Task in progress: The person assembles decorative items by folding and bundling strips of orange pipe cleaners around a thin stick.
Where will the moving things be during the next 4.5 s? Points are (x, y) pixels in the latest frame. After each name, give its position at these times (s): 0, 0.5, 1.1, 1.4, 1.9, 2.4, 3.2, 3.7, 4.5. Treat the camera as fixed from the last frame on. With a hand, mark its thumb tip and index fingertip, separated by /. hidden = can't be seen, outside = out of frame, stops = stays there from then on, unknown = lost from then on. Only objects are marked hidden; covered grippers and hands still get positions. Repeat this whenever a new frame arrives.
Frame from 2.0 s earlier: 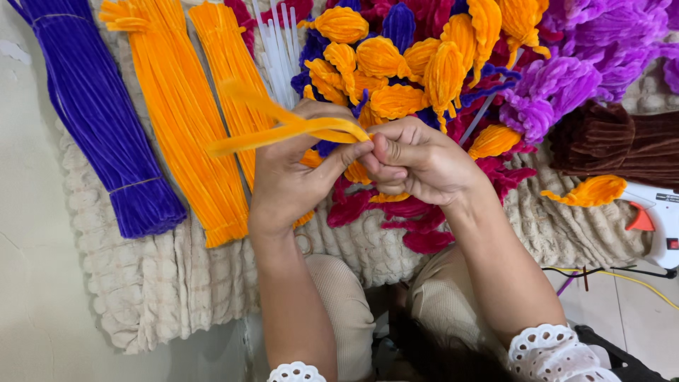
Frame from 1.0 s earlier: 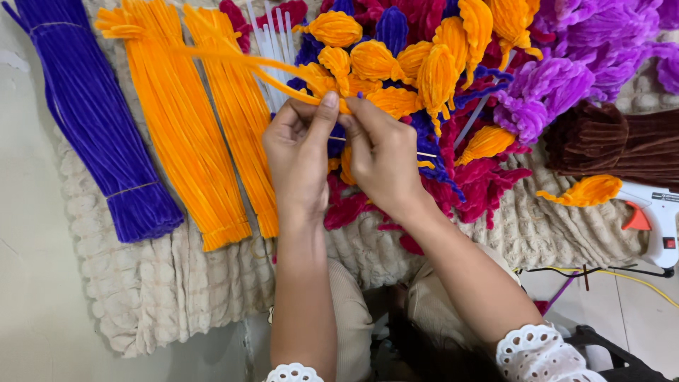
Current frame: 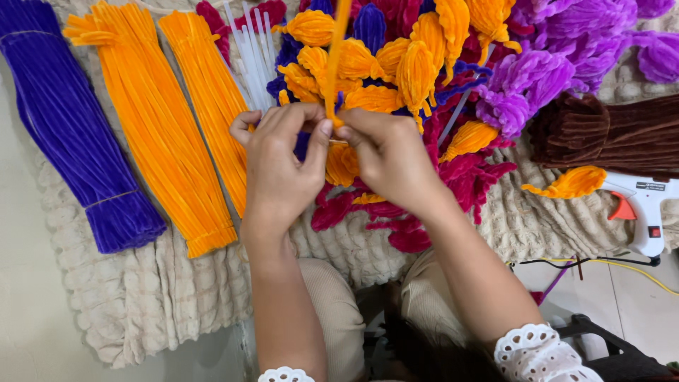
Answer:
orange pipe cleaner tassel with two long tails: (333, 122) (351, 89) (334, 108) (336, 99) (289, 110) (280, 107) (270, 136) (298, 140) (315, 145)
thin wooden stick: (331, 145) (331, 145) (331, 145) (331, 145) (337, 144) (358, 65) (318, 219) (412, 44) (385, 216)
left hand: (329, 122)/(328, 128) (337, 110)/(344, 126) (331, 101)/(326, 94) (339, 97)/(329, 89) (271, 95)/(270, 89) (277, 111)/(274, 95) (271, 127)/(271, 124) (307, 136)/(310, 135) (326, 140)/(327, 145)
right hand: (345, 130)/(346, 147) (365, 92)/(343, 109) (336, 111)/(326, 113) (341, 106)/(330, 100) (353, 143)/(354, 134) (378, 84)/(377, 77) (330, 215)/(343, 218) (428, 64)/(411, 105) (408, 203)/(387, 207)

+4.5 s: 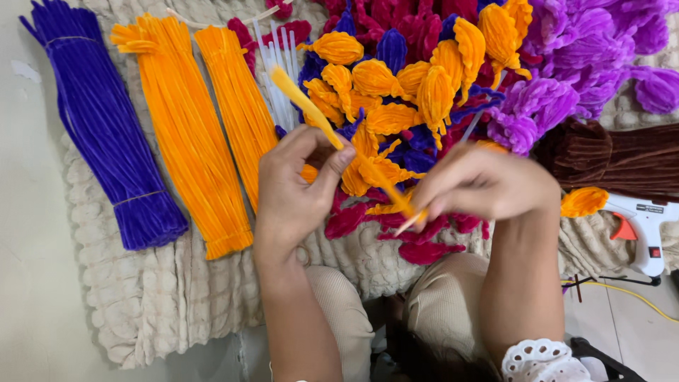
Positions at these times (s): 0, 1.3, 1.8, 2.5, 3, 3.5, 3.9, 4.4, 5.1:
orange pipe cleaner tassel with two long tails: (342, 154) (363, 153) (364, 137) (364, 111) (372, 111) (378, 128) (386, 109) (353, 110) (357, 122)
thin wooden stick: (412, 221) (377, 135) (384, 129) (369, 99) (393, 97) hidden hidden hidden hidden
left hand: (352, 149)/(352, 154) (371, 151)/(369, 156) (370, 137)/(368, 141) (364, 106)/(363, 116) (374, 90)/(373, 99) (369, 117)/(363, 124) (390, 78)/(392, 84) (346, 84)/(351, 94) (351, 101)/(356, 103)
right hand: (427, 212)/(407, 215) (414, 142)/(393, 146) (403, 127)/(384, 129) (388, 98)/(372, 105) (407, 86)/(386, 97) (404, 122)/(387, 126) (413, 97)/(393, 129) (373, 113)/(380, 109) (370, 126)/(366, 150)

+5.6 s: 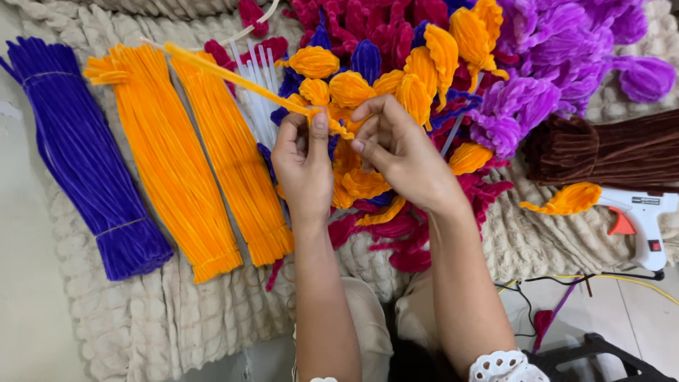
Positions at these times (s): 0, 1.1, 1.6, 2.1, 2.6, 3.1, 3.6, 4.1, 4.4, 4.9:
orange pipe cleaner tassel with two long tails: (329, 125) (333, 130) (309, 152) (331, 239) (326, 175) (317, 172) (339, 179) (348, 179) (362, 170) (361, 164)
thin wooden stick: hidden (410, 74) (418, 120) (361, 126) (354, 200) (387, 191) (390, 175) (375, 178) (367, 136) (366, 135)
left hand: (321, 115)/(326, 116) (335, 132)/(335, 130) (321, 148)/(319, 142) (354, 242)/(345, 241) (333, 166)/(330, 170) (316, 160)/(320, 161) (346, 169)/(346, 170) (354, 166)/(354, 167) (375, 180)/(371, 182) (377, 171)/(372, 172)
right hand: (358, 144)/(349, 120) (432, 92)/(415, 96) (432, 139)/(440, 138) (382, 132)/(358, 135) (375, 198)/(354, 200) (405, 183)/(383, 188) (413, 164)/(389, 179) (397, 167)/(378, 187) (393, 138)/(373, 146) (403, 137)/(382, 145)

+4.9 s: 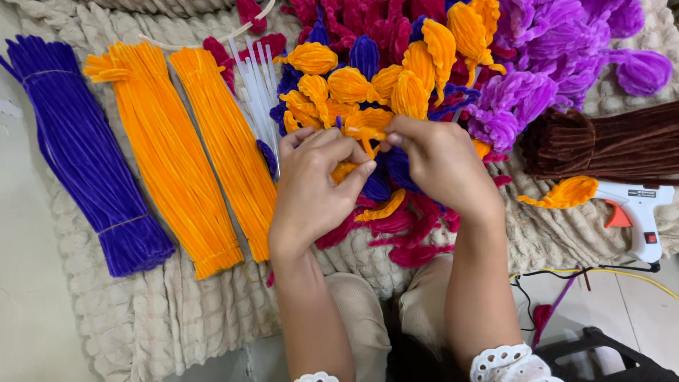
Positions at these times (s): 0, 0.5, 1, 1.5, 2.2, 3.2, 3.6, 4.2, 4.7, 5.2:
orange pipe cleaner tassel with two long tails: (359, 161) (356, 165) (352, 169) (335, 171) (341, 177) (328, 161) (324, 164) (321, 152) (325, 145) (363, 148)
thin wooden stick: (363, 133) (380, 159) (375, 151) (353, 144) (351, 158) (327, 139) (334, 123) (345, 96) (356, 71) (334, 107)
left hand: (375, 168)/(369, 169) (365, 168)/(362, 168) (360, 164)/(356, 164) (341, 155)/(336, 153) (346, 158)/(344, 145) (321, 129)/(319, 129) (317, 139)/(322, 135) (305, 122)/(307, 117) (303, 131)/(291, 121) (340, 146)/(341, 140)
right hand: (400, 135)/(379, 143) (404, 155)/(385, 161) (401, 142)/(383, 146) (373, 152)/(376, 152) (378, 163)/(360, 190) (342, 142)/(333, 148) (342, 161)/(341, 184) (351, 156)/(343, 159) (383, 115)/(372, 74) (361, 133)/(362, 130)

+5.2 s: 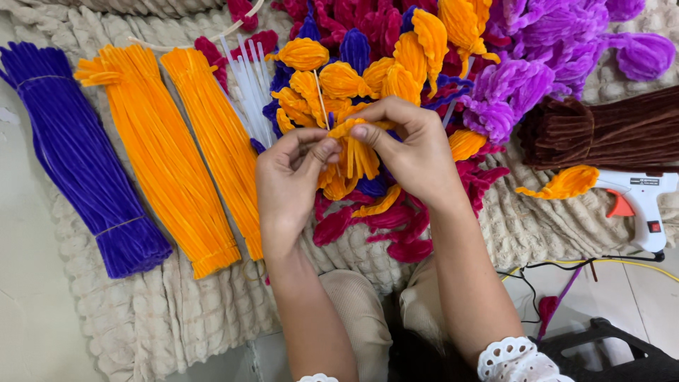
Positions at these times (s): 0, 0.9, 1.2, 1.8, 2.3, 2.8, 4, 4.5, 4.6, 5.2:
orange pipe cleaner tassel with two long tails: (355, 143) (359, 139) (339, 143) (331, 142) (308, 143) (334, 158) (349, 124) (357, 120) (354, 122) (329, 121)
left hand: (332, 142)/(333, 135) (345, 149)/(335, 115) (330, 134)/(335, 115) (315, 123)/(315, 107) (277, 124)/(278, 114) (307, 137)/(309, 142) (347, 141)/(325, 98) (365, 133)/(337, 122) (372, 131)/(344, 120) (323, 123)/(331, 107)
right hand: (352, 127)/(353, 125) (372, 124)/(349, 111) (356, 130)/(349, 112) (357, 128)/(350, 132) (385, 135)/(384, 146) (359, 149)/(339, 161) (355, 142)/(347, 125) (375, 142)/(359, 124) (361, 139)/(352, 124) (339, 153)/(327, 124)

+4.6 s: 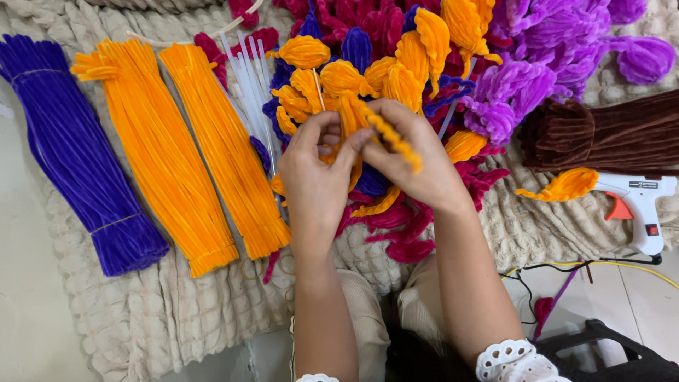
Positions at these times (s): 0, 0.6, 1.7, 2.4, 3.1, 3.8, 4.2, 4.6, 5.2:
orange pipe cleaner tassel with two long tails: (354, 120) (329, 119) (327, 129) (330, 133) (320, 131) (333, 131) (332, 127) stops
left hand: (372, 128)/(345, 118) (323, 121)/(332, 104) (322, 120)/(336, 105) (321, 126)/(330, 115) (315, 129)/(323, 127) (323, 121)/(333, 126) (319, 133)/(326, 119) (328, 134)/(325, 112) (325, 126)/(326, 112)
right hand: (362, 137)/(353, 122) (339, 151)/(328, 122) (332, 141)/(331, 135) (361, 126)/(352, 128) (346, 140)/(340, 138) (333, 152)/(330, 145) (364, 140)/(357, 131) (331, 146)/(332, 144) (336, 143)/(330, 143)

